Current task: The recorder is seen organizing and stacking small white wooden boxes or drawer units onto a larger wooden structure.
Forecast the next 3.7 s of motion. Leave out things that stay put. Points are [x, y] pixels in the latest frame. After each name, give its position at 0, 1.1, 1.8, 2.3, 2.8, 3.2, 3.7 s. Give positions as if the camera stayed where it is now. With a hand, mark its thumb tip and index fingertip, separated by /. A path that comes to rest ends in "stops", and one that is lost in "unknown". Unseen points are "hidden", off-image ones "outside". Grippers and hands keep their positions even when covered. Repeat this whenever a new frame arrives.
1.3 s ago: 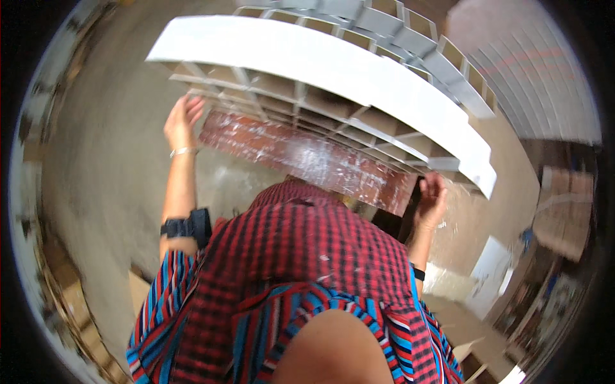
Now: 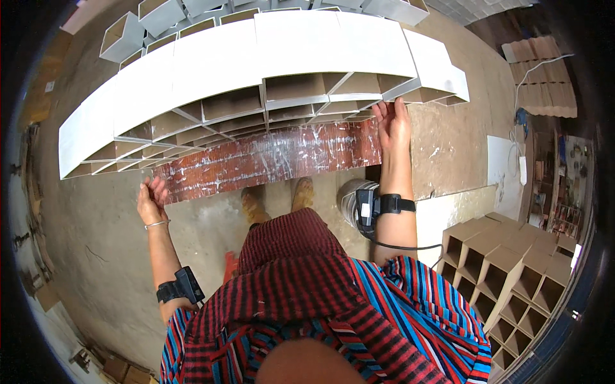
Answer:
stack of white wooden boxes: [261, 101] [261, 101] [224, 100] [225, 105] [218, 109] [211, 102] [176, 105]
left hand: [141, 184]/[149, 177] [141, 170]/[156, 158] [151, 149]/[154, 139] [157, 168]/[161, 158] [157, 187]/[160, 178] [148, 212]/[149, 202] [142, 220]/[141, 212]
right hand: [401, 99]/[391, 93] [372, 113]/[363, 110] [379, 110]/[371, 103] [380, 115]/[371, 109] [370, 108]/[360, 102] [314, 94]/[309, 92] [253, 77]/[248, 77]

